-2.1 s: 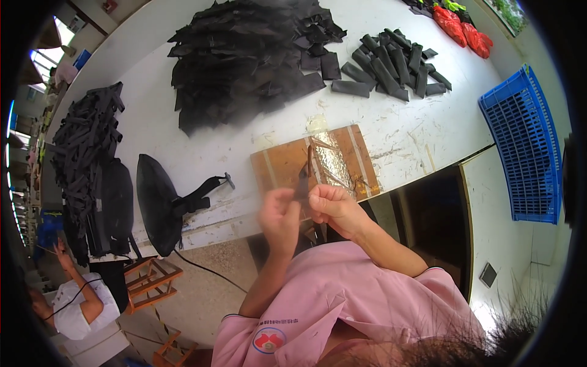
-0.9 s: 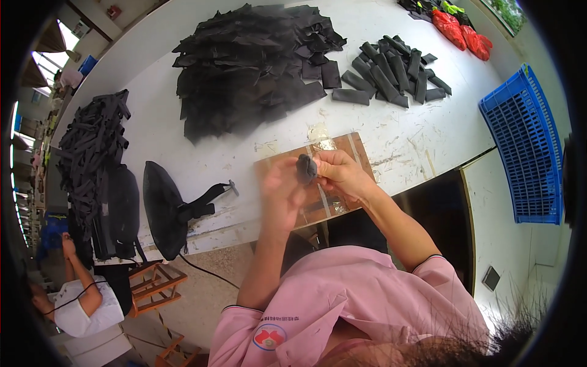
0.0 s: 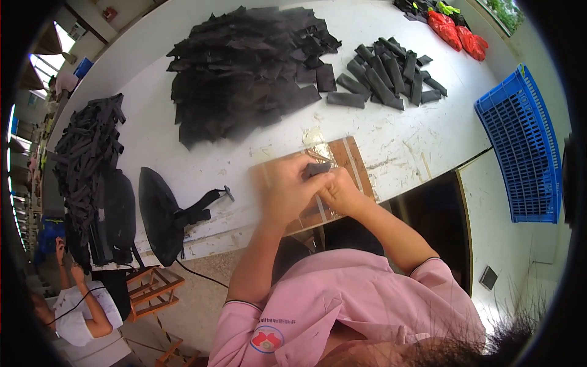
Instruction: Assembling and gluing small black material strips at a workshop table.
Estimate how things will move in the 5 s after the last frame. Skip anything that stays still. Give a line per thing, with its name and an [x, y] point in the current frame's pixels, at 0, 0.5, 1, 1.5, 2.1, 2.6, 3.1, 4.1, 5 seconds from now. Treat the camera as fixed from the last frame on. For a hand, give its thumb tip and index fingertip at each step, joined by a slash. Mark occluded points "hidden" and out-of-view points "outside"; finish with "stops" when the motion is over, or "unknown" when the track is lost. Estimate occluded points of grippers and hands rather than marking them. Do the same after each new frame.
small black fabric sleeve: [316, 170] [289, 173] [298, 154] hidden hidden hidden hidden hidden hidden
bunch of flat black fabric pieces: hidden hidden [285, 104] [286, 104] [273, 99] [275, 137] [261, 167] stops
small black fabric sleeve: hidden hidden hidden hidden hidden hidden hidden [298, 204] [325, 227]
left hand: [321, 175]/[318, 169] [261, 173]/[269, 166] [272, 162]/[278, 158] [309, 113]/[299, 95] [280, 96]/[281, 93] [274, 148]/[283, 136] [264, 198]/[270, 178] [285, 209]/[283, 198] [307, 228]/[309, 224]
right hand: [308, 187]/[314, 185] [302, 188]/[317, 180] [317, 156]/[319, 168] [354, 150]/[356, 148] [352, 152]/[355, 151] [354, 149]/[356, 149] [355, 147]/[357, 147] [320, 206]/[325, 191] [329, 216]/[327, 215]

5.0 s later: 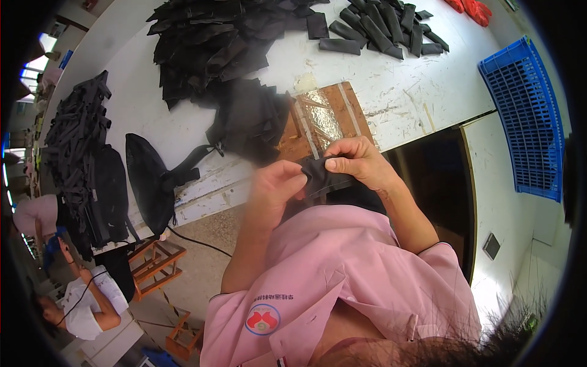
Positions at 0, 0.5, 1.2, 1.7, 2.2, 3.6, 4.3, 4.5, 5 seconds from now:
small black fabric sleeve: [323, 176] [303, 154] [317, 149] [321, 144] [317, 140] [306, 154] [303, 151] [294, 133] [287, 109]
left hand: [303, 178]/[305, 173] [301, 164]/[300, 166] [303, 166]/[301, 160] [297, 167]/[299, 156] [296, 165]/[298, 161] [296, 169]/[290, 156] [302, 161]/[297, 151] [279, 134]/[272, 120] [271, 110]/[283, 95]
right hand: [326, 164]/[324, 163] [308, 175]/[312, 162] [309, 174]/[315, 168] [304, 175]/[308, 168] [298, 176]/[306, 164] [308, 164]/[308, 168] [311, 151]/[313, 152] [298, 125]/[307, 127] [296, 96]/[302, 114]

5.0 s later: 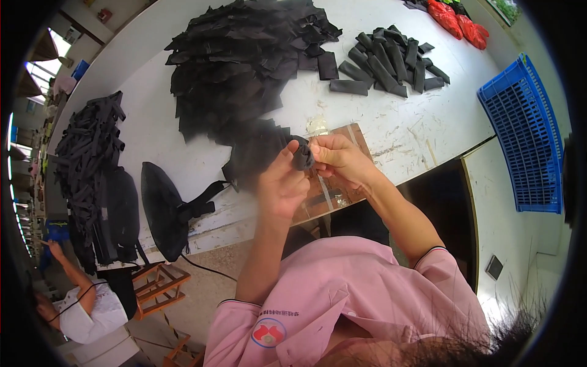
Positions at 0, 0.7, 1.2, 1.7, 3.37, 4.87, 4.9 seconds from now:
small black fabric sleeve: [301, 153] [306, 152] [323, 153] [292, 158] [431, 81] stops
small black fabric sleeve: hidden hidden hidden hidden [293, 197] [305, 155] [304, 156]
left hand: [286, 155]/[297, 141] [302, 160]/[300, 144] [316, 159]/[315, 153] [270, 157]/[275, 145] [283, 195]/[277, 190] [284, 154]/[293, 141] [288, 156]/[296, 143]
right hand: [310, 143]/[315, 159] [318, 159]/[323, 156] [316, 174]/[323, 171] [311, 168]/[325, 164] [298, 195]/[299, 188] [309, 139]/[313, 158] [311, 143]/[315, 161]

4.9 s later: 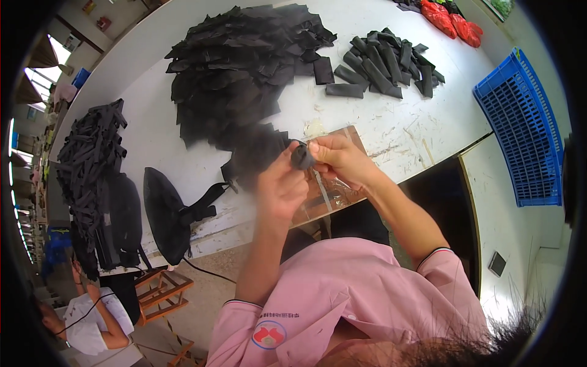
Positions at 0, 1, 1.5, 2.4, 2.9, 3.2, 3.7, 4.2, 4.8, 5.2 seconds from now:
small black fabric sleeve: [302, 156] [281, 157] [314, 157] [299, 159] [292, 164] [355, 45] [351, 42] [347, 38] stops
left hand: [286, 156]/[293, 144] [283, 169]/[285, 162] [320, 163]/[316, 155] [282, 155]/[284, 144] [269, 157]/[274, 150] [261, 171]/[261, 163] [274, 163]/[270, 160] [271, 159]/[269, 158] [291, 207]/[289, 205] [293, 199]/[285, 193]
right hand: [308, 144]/[312, 161] [303, 174]/[320, 161] [306, 174]/[313, 168] [304, 171]/[319, 167] [301, 176]/[317, 174] [337, 62]/[325, 90] [337, 177]/[335, 195] [320, 191]/[325, 200] [304, 204]/[303, 197] [302, 204]/[304, 198]

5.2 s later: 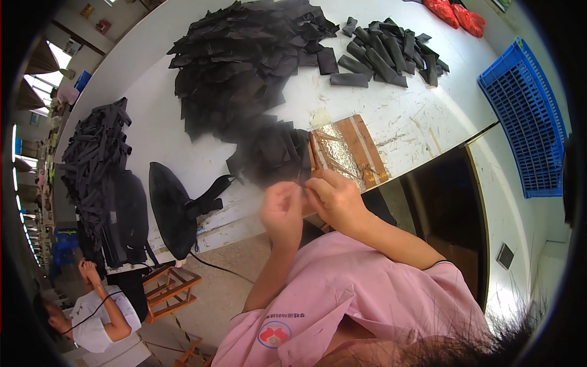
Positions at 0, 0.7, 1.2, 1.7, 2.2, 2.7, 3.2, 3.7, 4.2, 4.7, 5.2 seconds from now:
small black fabric sleeve: [303, 181] [311, 181] [318, 179] [307, 148] [295, 133] [318, 147] [305, 149] [298, 143] [312, 148] [319, 153] [294, 146]
left hand: [301, 190]/[292, 184] [299, 185]/[293, 169] [310, 177]/[307, 168] [289, 133]/[291, 120] [280, 132]/[284, 124] [302, 152]/[298, 135] [289, 151]/[298, 138] [290, 154]/[291, 150] [323, 156]/[322, 148] [320, 151]/[324, 143] [266, 141]/[275, 132]
right hand: [310, 194]/[312, 188] [316, 174]/[320, 186] [321, 171]/[324, 169] [311, 119]/[318, 141] [303, 124]/[308, 142] [310, 128]/[317, 146] [308, 136]/[317, 153] [315, 163]/[326, 151] [315, 167]/[322, 163] [317, 161]/[320, 157] [315, 161]/[326, 154]

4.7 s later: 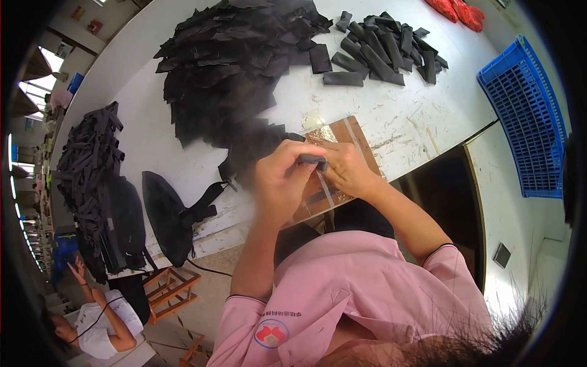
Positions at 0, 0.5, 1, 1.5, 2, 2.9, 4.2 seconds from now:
small black fabric sleeve: [312, 161] [286, 156] [292, 165] [318, 62] hidden hidden hidden
small black fabric sleeve: hidden hidden hidden hidden hidden [305, 186] [298, 154]
left hand: [312, 160]/[317, 153] [255, 155]/[264, 145] [261, 159]/[268, 152] [272, 162]/[269, 153] [270, 162]/[269, 161] [296, 185]/[288, 176] [273, 158]/[290, 137]
right hand: [310, 169]/[313, 163] [308, 169]/[320, 160] [305, 174]/[314, 167] [314, 86]/[310, 113] [309, 186]/[315, 185] [312, 187]/[315, 194] [302, 142]/[312, 156]

